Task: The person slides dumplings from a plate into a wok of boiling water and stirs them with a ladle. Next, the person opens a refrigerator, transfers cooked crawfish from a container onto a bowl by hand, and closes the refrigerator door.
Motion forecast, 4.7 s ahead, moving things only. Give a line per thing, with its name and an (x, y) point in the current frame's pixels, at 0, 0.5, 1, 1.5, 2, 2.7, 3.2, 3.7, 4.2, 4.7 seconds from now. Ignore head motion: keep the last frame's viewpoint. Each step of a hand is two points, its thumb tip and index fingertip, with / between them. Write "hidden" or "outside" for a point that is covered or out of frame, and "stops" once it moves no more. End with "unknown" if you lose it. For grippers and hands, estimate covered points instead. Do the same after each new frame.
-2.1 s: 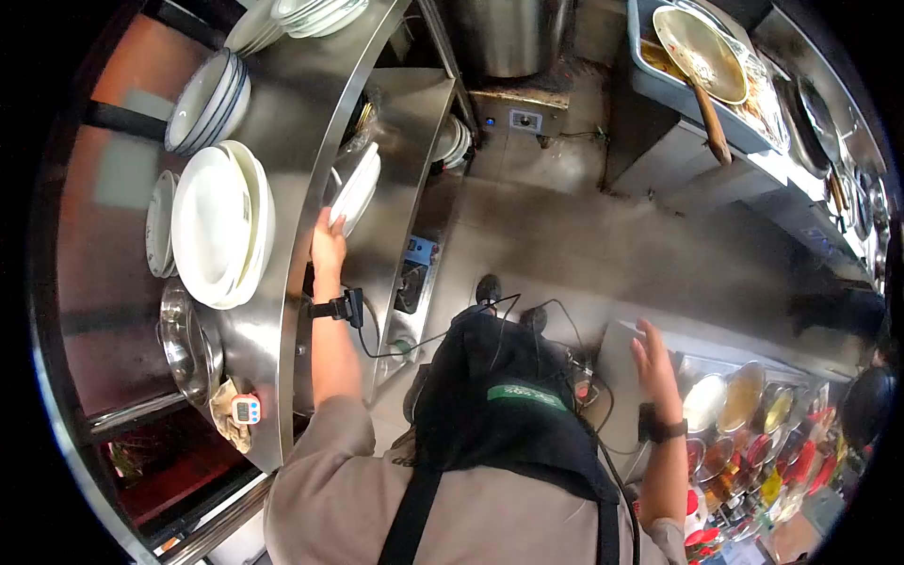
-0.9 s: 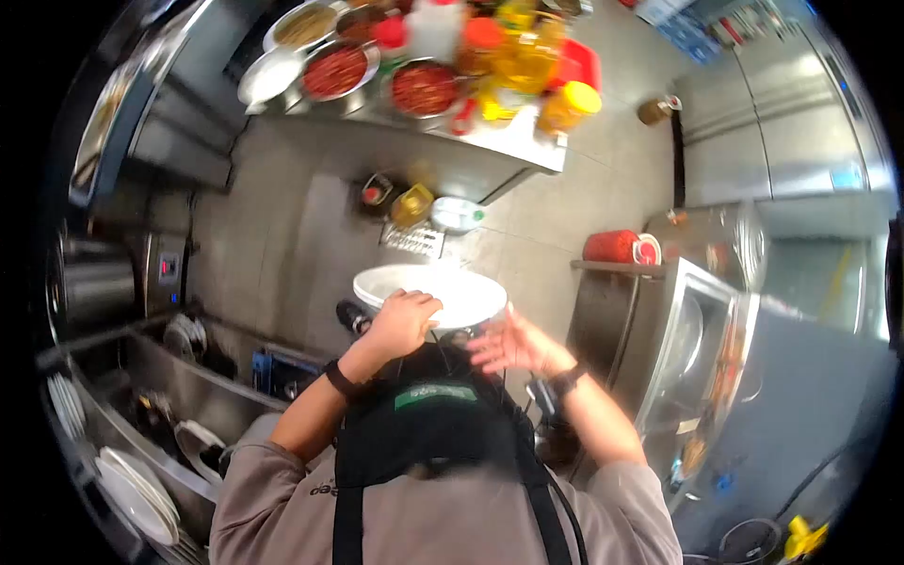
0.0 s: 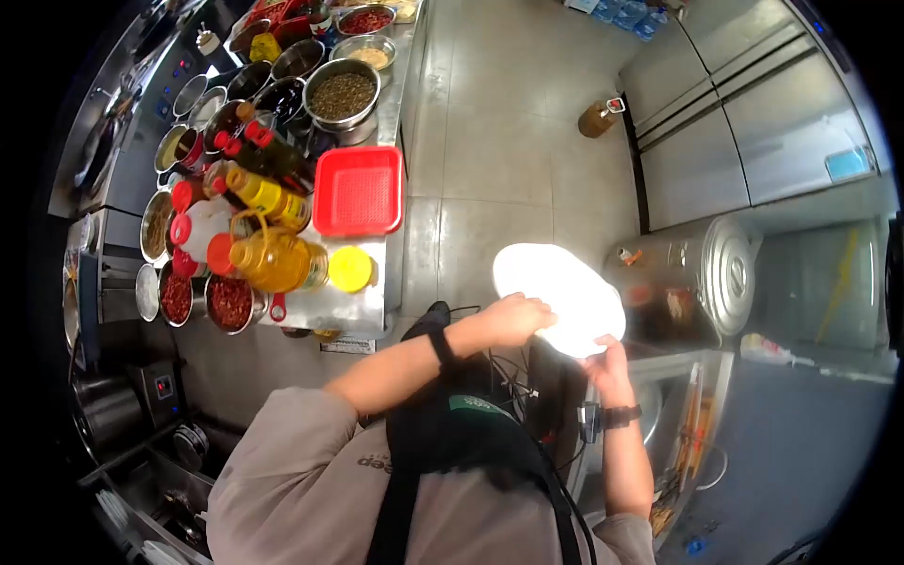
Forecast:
white ceramic bowl: (559, 298) (609, 138) (546, 55) (513, 49) (507, 97) (474, 154) (461, 165) (440, 165) (415, 162) (453, 165)
steel refrigerator door: (394, 268) (394, 268) (403, 181) (435, 182) (463, 271) (447, 265) stops
white plastic crawfish container: hidden hidden hidden hidden (383, 202) (357, 254) (372, 256) (366, 264) stops
clear plastic wrap: hidden hidden hidden hidden hidden (366, 239) (399, 224) (400, 206) (369, 206) (390, 227)
left hand: (531, 335)/(543, 331) (498, 110)/(493, 109) (414, 115)/(407, 117) (482, 137)/(464, 134) (558, 235)/(541, 245) (382, 228)/(376, 229) (416, 222)/(414, 224) (424, 205)/(416, 206) (382, 206)/(382, 204) (385, 267)/(380, 269)
right hand: (597, 342)/(588, 327) (646, 155)/(642, 155) (580, 49)/(576, 50) (538, 35)/(531, 37) (521, 73)/(517, 74) (488, 130)/(483, 130) (474, 141)/(466, 141) (449, 140)/(444, 144) (424, 139)/(419, 141) (465, 142)/(456, 143)

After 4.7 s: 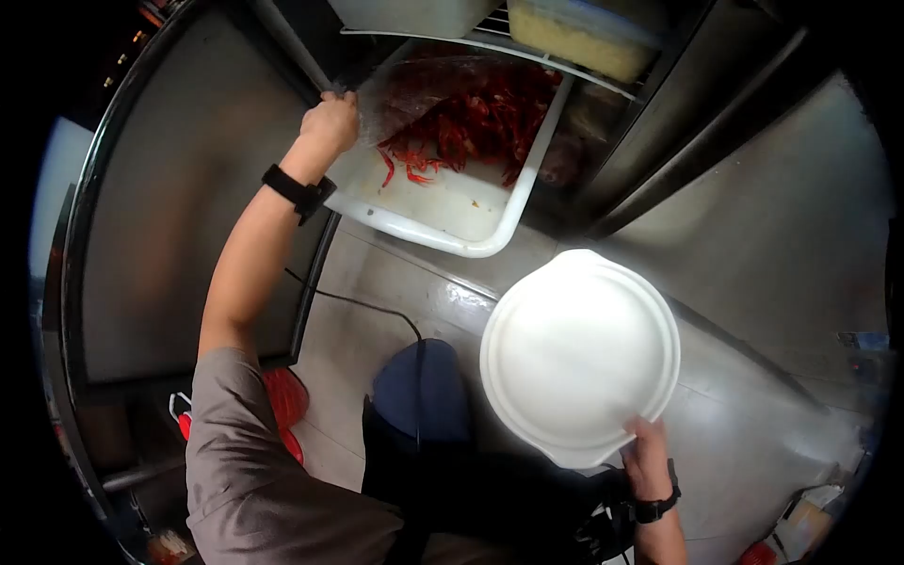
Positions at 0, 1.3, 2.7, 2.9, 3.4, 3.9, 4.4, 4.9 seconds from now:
white ceramic bowl: (581, 359) (584, 341) (585, 335) stops
clear plastic wrap: (410, 92) (459, 116) stops
handful of red crawfish: hidden (502, 186) (561, 289) stops
handful of red crawfish: hidden hidden (442, 177) (481, 162) (602, 301) stops
handful of red crawfish: hidden hidden hidden hidden hidden (496, 157) (456, 147) (469, 160)
left hand: (352, 101)/(351, 88) (505, 197)/(502, 185) (459, 175)/(460, 168) (502, 155)/(498, 152) (555, 130)/(569, 122) (515, 167)/(522, 154) (486, 152)/(483, 147) (496, 162)/(494, 150)
right hand: (633, 413)/(638, 384) (638, 400)/(639, 373) (636, 404)/(639, 373) (636, 404)/(639, 373) (636, 407)/(638, 379) (636, 392)/(633, 375) (633, 398)/(636, 375) (632, 400)/(637, 376)

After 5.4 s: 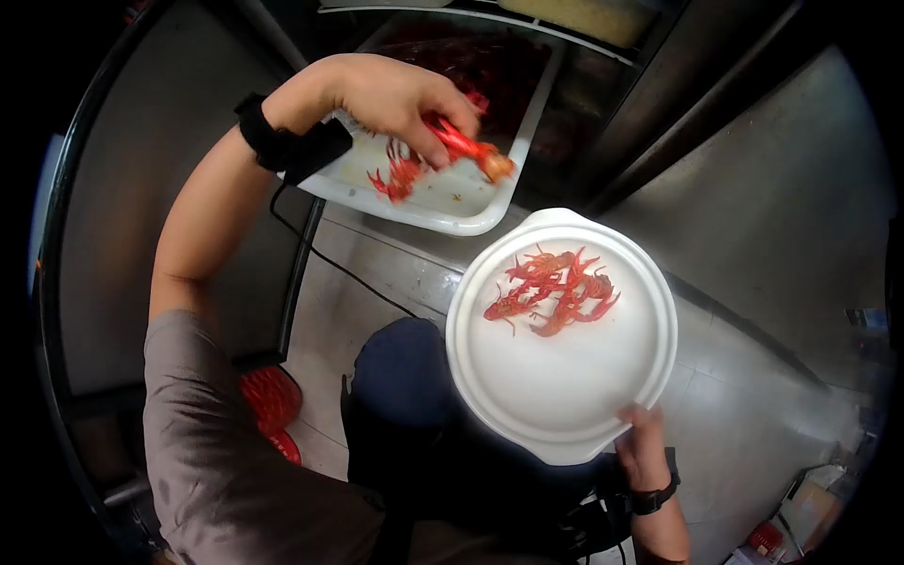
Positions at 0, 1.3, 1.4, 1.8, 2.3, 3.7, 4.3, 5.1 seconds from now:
handful of red crawfish: (441, 155) (546, 342) (546, 342) (546, 342) hidden hidden hidden hidden
handful of red crawfish: hidden (450, 148) (449, 140) (545, 273) (546, 341) (546, 341) hidden hidden
handful of red crawfish: hidden hidden hidden hidden (439, 186) (545, 182) (543, 307) (543, 307)
left hand: (439, 171)/(455, 163) (437, 148)/(442, 138) (435, 141)/(441, 126) (491, 188)/(534, 174) (434, 187)/(452, 184) (497, 200)/(515, 190) (512, 134)/(527, 107) (428, 138)/(432, 140)

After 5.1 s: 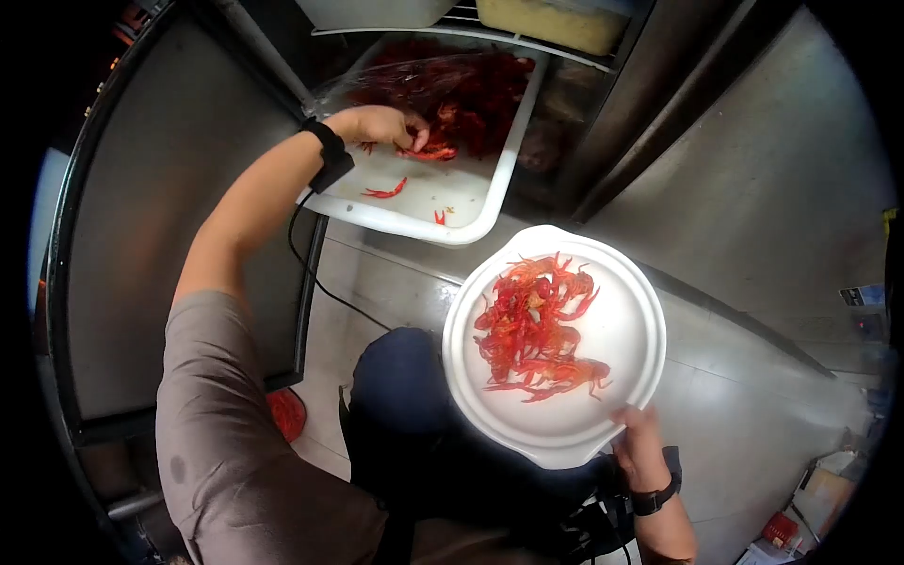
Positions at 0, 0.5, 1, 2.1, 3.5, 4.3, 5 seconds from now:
handful of red crawfish: (431, 141) (513, 188) (604, 308) (560, 348) (560, 348) hidden hidden
handful of red crawfish: hidden hidden hidden (427, 146) (445, 204) (554, 298) (554, 298)
left hand: (411, 154)/(414, 156) (460, 208)/(458, 205) (550, 331)/(561, 341) (429, 138)/(432, 133) (443, 203)/(458, 191) (518, 237)/(545, 217) (488, 168)/(500, 159)

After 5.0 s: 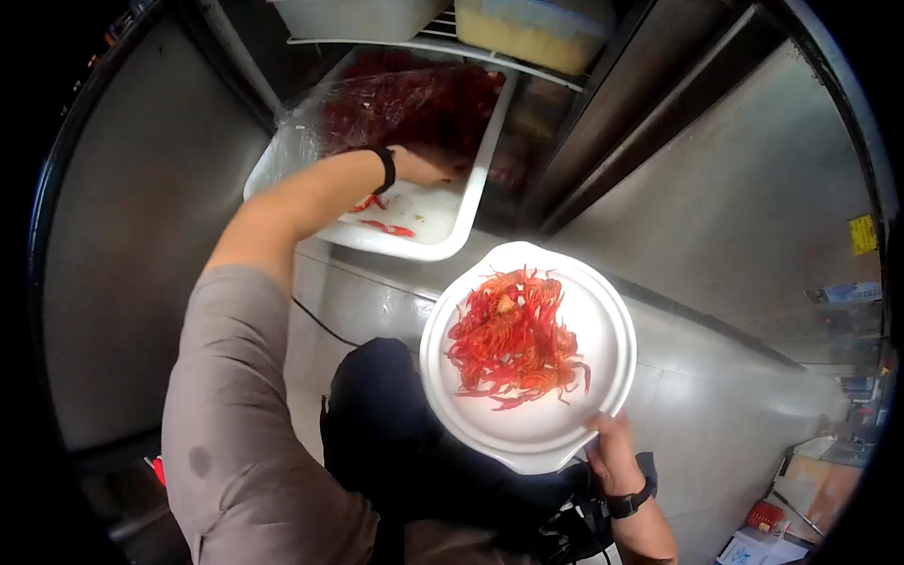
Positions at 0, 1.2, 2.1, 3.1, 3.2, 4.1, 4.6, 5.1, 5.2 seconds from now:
handful of red crawfish: hidden (454, 219) (405, 142) (559, 303) (559, 303) hidden hidden hidden hidden
handful of red crawfish: hidden hidden hidden hidden (422, 129) (505, 334) stops
left hand: (453, 177)/(466, 168) (499, 229)/(514, 229) (425, 146)/(433, 140) (423, 142)/(428, 136) (423, 132)/(426, 128) (428, 123)/(445, 116) (409, 138)/(416, 133) (408, 129)/(422, 114) (406, 137)/(419, 124)

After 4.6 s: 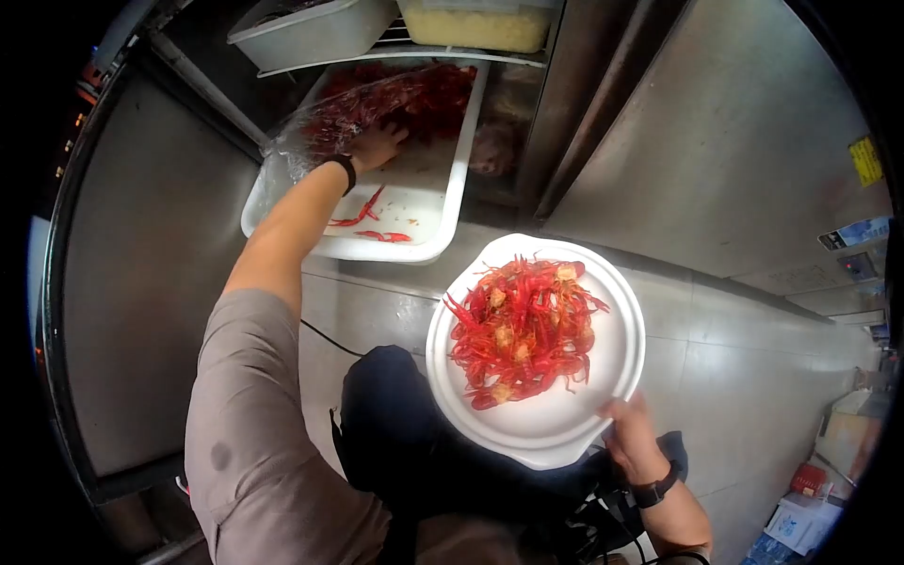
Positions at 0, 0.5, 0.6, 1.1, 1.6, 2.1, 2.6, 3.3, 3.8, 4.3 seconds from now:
white plastic crawfish container: (374, 162) (374, 162) (374, 162) (374, 162) (374, 162) (374, 162) (374, 162) (374, 162) (374, 162) (395, 136)
clear plastic wrap: (332, 113) (332, 113) (332, 113) (332, 113) (332, 113) (332, 113) (332, 113) (332, 113) (332, 113) (369, 108)
handful of red crawfish: hidden (383, 150) (387, 158) (405, 151) (480, 249) (509, 281) (509, 281) hidden hidden hidden
handful of red crawfish: hidden hidden hidden hidden hidden hidden (418, 150) (534, 188) (561, 319) (561, 319)
left hand: (393, 150)/(399, 144) (381, 140)/(394, 124) (381, 148)/(393, 134) (389, 133)/(405, 131) (412, 217)/(468, 198) (415, 151)/(424, 145) (443, 146)/(439, 146) (534, 222)/(529, 211) (369, 295)/(377, 290) (386, 187)/(381, 170)

